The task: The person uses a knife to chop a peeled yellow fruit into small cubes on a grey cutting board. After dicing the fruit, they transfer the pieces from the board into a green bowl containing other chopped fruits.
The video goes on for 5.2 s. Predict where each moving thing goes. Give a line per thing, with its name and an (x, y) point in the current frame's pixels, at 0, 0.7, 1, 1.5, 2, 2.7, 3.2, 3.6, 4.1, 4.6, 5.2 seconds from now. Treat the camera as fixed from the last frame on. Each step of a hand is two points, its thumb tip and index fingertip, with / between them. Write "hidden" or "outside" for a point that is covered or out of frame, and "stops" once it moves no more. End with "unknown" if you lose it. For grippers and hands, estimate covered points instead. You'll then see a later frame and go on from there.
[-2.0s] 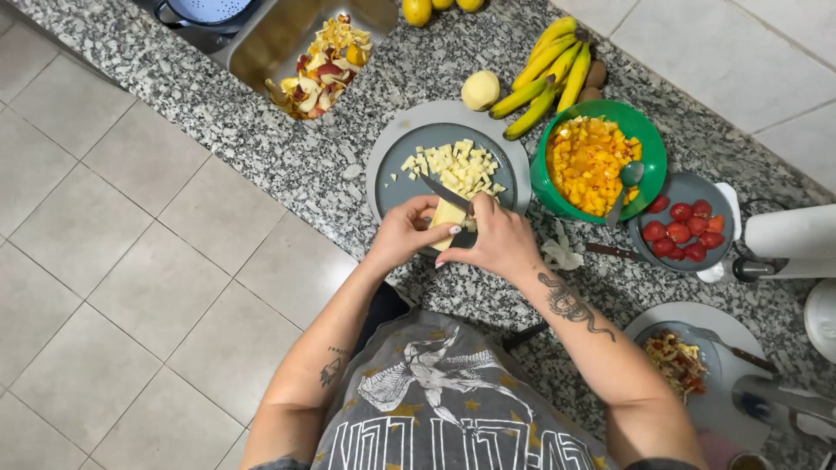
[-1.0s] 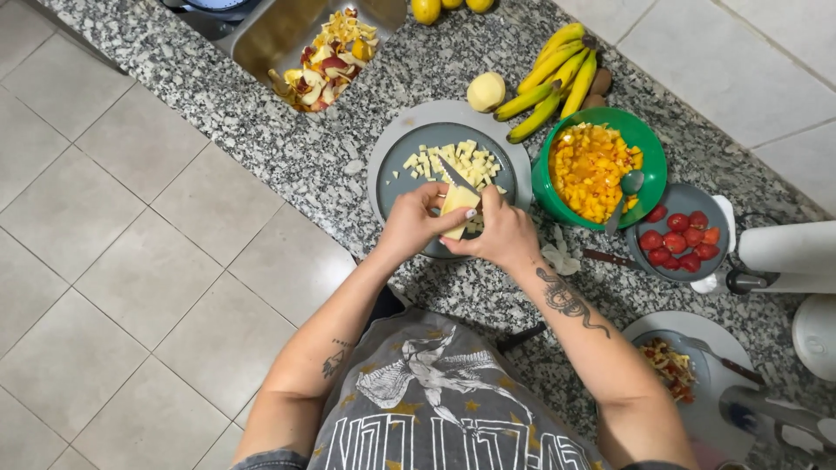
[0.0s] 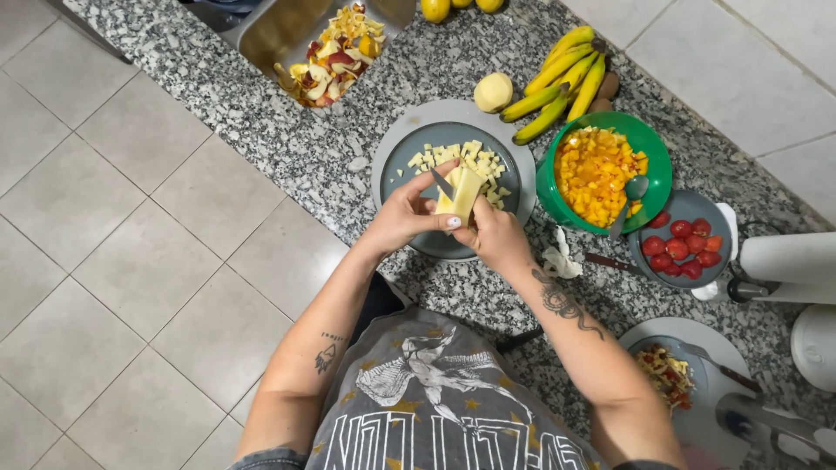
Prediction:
small serrated knife: (453, 196) (432, 211) (449, 199) (469, 192) (469, 191) (469, 188) (459, 196) (450, 192) (423, 204) (429, 211) (454, 198)
peeled yellow fruit chunk: (460, 196) (426, 197) (422, 202) (444, 222) (446, 218) (451, 208) (456, 201) (455, 194) (428, 198) (434, 192) (428, 205)
left hand: (460, 223)/(455, 158) (429, 226)/(419, 179) (423, 229)/(410, 182) (443, 250)/(453, 194) (432, 237)/(457, 185) (436, 227)/(453, 175) (448, 223)/(453, 170) (447, 214)/(441, 167) (423, 205)/(423, 183) (430, 217)/(419, 189) (419, 230)/(422, 179)
right hand: (451, 228)/(470, 203) (434, 211)/(444, 242) (426, 238)/(446, 219) (433, 254)/(472, 210) (434, 260)/(474, 213) (435, 241)/(474, 206) (444, 227)/(460, 200) (446, 214)/(453, 205) (428, 214)/(428, 218) (438, 205)/(442, 237) (416, 237)/(439, 210)

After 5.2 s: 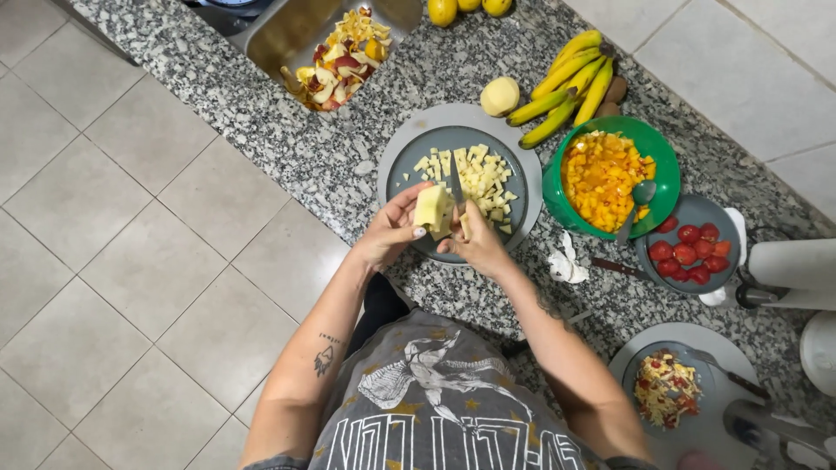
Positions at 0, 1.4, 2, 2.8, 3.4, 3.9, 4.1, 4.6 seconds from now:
small serrated knife: (460, 202) (459, 214) (453, 221) (463, 206) (469, 200) (459, 199) (455, 197) (487, 190)
peeled yellow fruit chunk: (434, 209) (447, 227) (448, 221) (441, 212) (449, 213) (453, 207) (450, 208) (437, 197)
left hand: (425, 234)/(428, 182) (449, 180)/(473, 196) (440, 177)/(461, 194) (431, 196)/(444, 201) (434, 199)/(451, 208) (440, 194)/(452, 198) (433, 191)/(445, 197) (430, 201)/(434, 181)
right hand: (423, 241)/(445, 214) (439, 252)/(464, 229) (449, 232)/(452, 223) (445, 226)/(468, 216) (450, 219)/(476, 211) (456, 207)/(466, 194) (457, 208)/(461, 194) (462, 212)/(482, 206)

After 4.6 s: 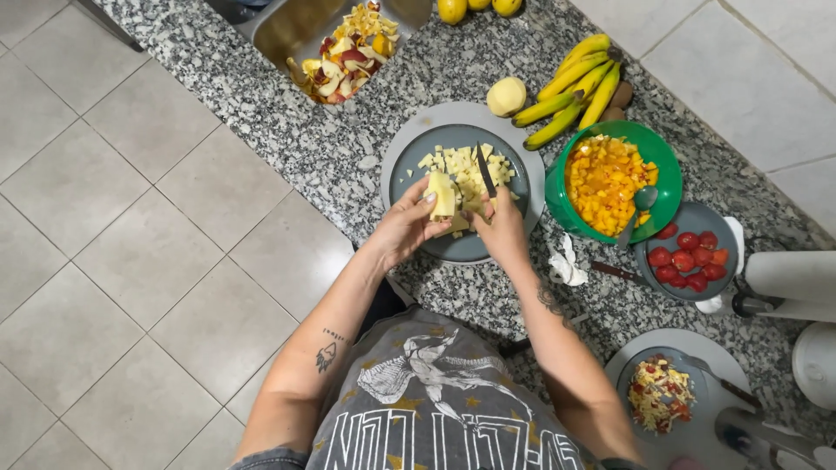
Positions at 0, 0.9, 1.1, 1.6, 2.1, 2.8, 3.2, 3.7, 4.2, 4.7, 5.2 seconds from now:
small serrated knife: (491, 191) (540, 259) (549, 271) (512, 246) (480, 253) (434, 240) (425, 236) (430, 247) (479, 235) (445, 227) (427, 217)
peeled yellow fruit chunk: (441, 196) (519, 248) (529, 265) stops
flat yellow fruit slice: hidden (455, 221) (452, 225) (435, 215) (436, 223) (436, 223) (436, 223) (436, 223) (440, 218) (423, 206) (420, 206)
left hand: (434, 199)/(438, 180) (442, 231)/(431, 216) (442, 236)/(435, 223) (429, 219)/(430, 211) (409, 245)/(406, 214) (416, 232)/(414, 217) (416, 229)/(411, 217) (410, 219)/(410, 217) (432, 232)/(427, 208) (428, 231)/(406, 195) (423, 229)/(404, 199)
right hand: (465, 212)/(485, 206) (517, 265)/(529, 257) (525, 284)/(540, 280) (514, 256)/(513, 242) (488, 270)/(483, 249) (441, 267)/(436, 242) (432, 268)/(428, 241) (445, 280)/(436, 255) (489, 265)/(481, 240) (459, 256)/(449, 233) (442, 241)/(429, 217)

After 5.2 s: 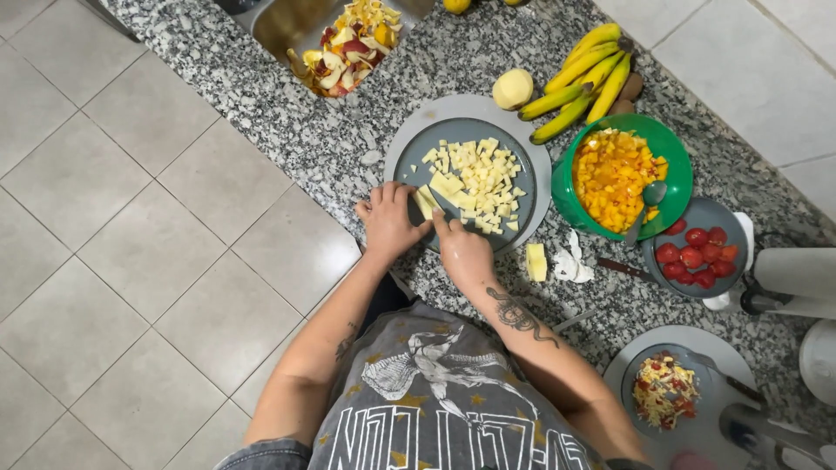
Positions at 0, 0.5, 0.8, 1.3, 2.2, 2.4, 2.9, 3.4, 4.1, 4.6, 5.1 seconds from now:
small serrated knife: (435, 213) (449, 231) (463, 240) (456, 219) (442, 212) (453, 226) (478, 236) (474, 236) (457, 231) (451, 230) (444, 227)
flat yellow fruit slice: (426, 202) (426, 202) (430, 202) (431, 200) (431, 200) (431, 200) (438, 206) (445, 213) (440, 217) hidden hidden
left hand: (431, 225)/(411, 194) (427, 219)/(411, 191) (424, 220)/(434, 197) (440, 224)/(416, 194) (436, 220)/(416, 190) (436, 219)/(416, 190) (425, 202)/(433, 196) (439, 219)/(436, 205) (443, 226)/(436, 211) (437, 221)/(430, 212) (429, 225)/(424, 213)
right hand: (450, 238)/(437, 213) (467, 265)/(455, 241) (477, 273)/(469, 249) (469, 252)/(460, 228) (458, 243)/(447, 219) (468, 259)/(458, 235) (490, 265)/(483, 243) (483, 264)/(477, 243) (466, 261)/(463, 238) (462, 261)/(455, 236) (453, 257)/(448, 232)

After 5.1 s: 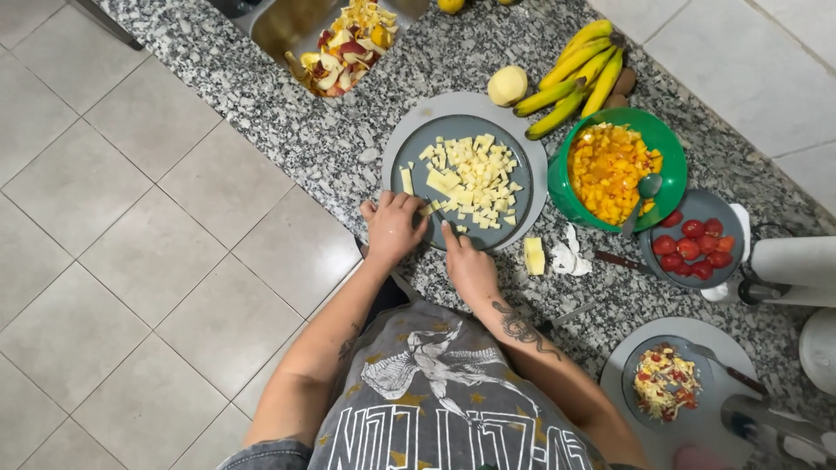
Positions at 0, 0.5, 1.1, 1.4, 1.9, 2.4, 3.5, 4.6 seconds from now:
small serrated knife: (441, 222) (435, 223) (446, 233) (440, 236) (480, 210) (481, 211) (474, 210) (486, 213)
small yellow fruit piece: hidden hidden hidden hidden (441, 201) (470, 220) (477, 216) (470, 208)
left hand: (427, 219)/(421, 208) (424, 220)/(415, 209) (434, 186)/(436, 169) (449, 189)/(450, 173) (439, 210)/(433, 187) (465, 227)/(467, 202) (477, 218)/(489, 189) (481, 212)/(481, 210)
right hand: (451, 251)/(445, 227) (448, 252)/(441, 228) (461, 260)/(451, 238) (454, 258)/(442, 237) (484, 225)/(483, 217) (462, 230)/(477, 223) (474, 217)/(477, 236) (479, 219)/(493, 241)

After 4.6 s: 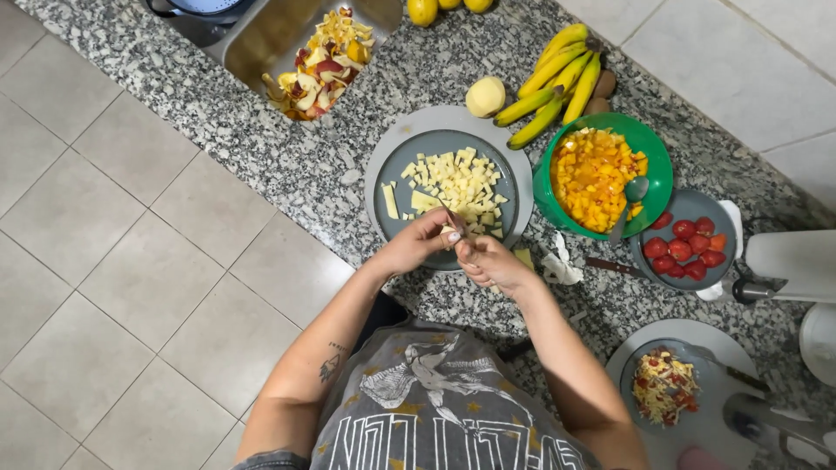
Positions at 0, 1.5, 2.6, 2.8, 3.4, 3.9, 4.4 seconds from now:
small serrated knife: (466, 236) (474, 252) (437, 257) (446, 257) (429, 242) stops
small yellow fruit piece: (451, 232) (423, 229) (419, 233) (421, 225) (418, 232) stops
left hand: (461, 236)/(461, 233) (426, 233)/(426, 220) (413, 245)/(418, 225) (409, 236)/(416, 224) (420, 244)/(414, 230) (413, 242)/(404, 228) (407, 234)/(399, 220)
right hand: (459, 244)/(476, 263) (482, 271)/(476, 248) (456, 290)/(445, 265) (462, 291)/(452, 265) (442, 276)/(432, 249) stops

